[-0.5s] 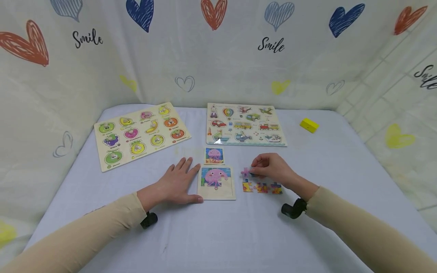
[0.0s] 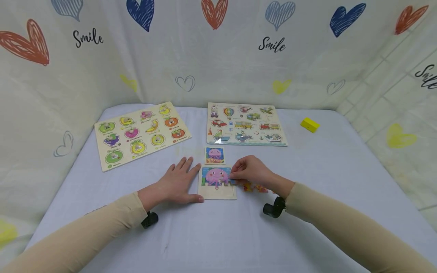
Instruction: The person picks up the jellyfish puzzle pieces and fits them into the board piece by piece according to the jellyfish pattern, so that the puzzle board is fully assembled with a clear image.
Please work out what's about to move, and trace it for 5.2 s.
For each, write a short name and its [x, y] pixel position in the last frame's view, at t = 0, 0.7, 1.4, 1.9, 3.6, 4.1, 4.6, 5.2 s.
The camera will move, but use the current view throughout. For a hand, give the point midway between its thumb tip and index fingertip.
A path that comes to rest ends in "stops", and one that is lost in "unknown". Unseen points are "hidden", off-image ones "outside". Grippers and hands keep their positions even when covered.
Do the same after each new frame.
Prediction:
yellow jigsaw piece with blue tab: [248, 187] [248, 187] [248, 187] [248, 187] [248, 187] [247, 186] [246, 186] [232, 183]
right hand: [237, 176] [234, 179] [233, 179] [233, 179] [257, 175] [253, 186] [253, 187] [241, 183]

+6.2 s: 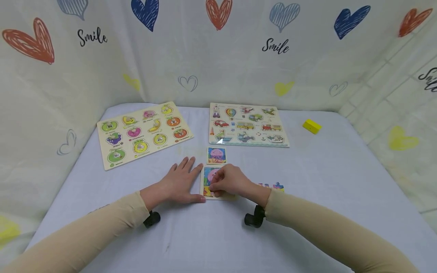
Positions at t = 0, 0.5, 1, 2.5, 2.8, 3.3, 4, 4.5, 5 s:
pink and orange jigsaw piece: [264, 185] [264, 185] [264, 185] [264, 185] [264, 188] [263, 188] [239, 185] [220, 189] [219, 190]
right hand: [215, 189] [216, 189] [215, 188] [272, 176] [272, 188] [271, 190] [247, 184] [227, 188] [225, 189]

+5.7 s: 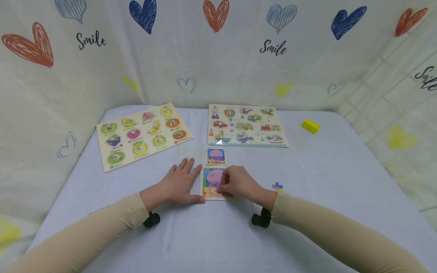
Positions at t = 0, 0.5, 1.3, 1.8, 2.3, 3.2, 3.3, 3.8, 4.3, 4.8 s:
blue, purple and yellow jigsaw piece: [278, 187] [278, 187] [278, 187] [278, 187] [278, 188] [278, 189] [278, 188] [267, 183] [232, 190] [229, 191]
right hand: [225, 190] [225, 189] [224, 190] [229, 188] [264, 176] [281, 190] [281, 190] [272, 185] [239, 187] [235, 191]

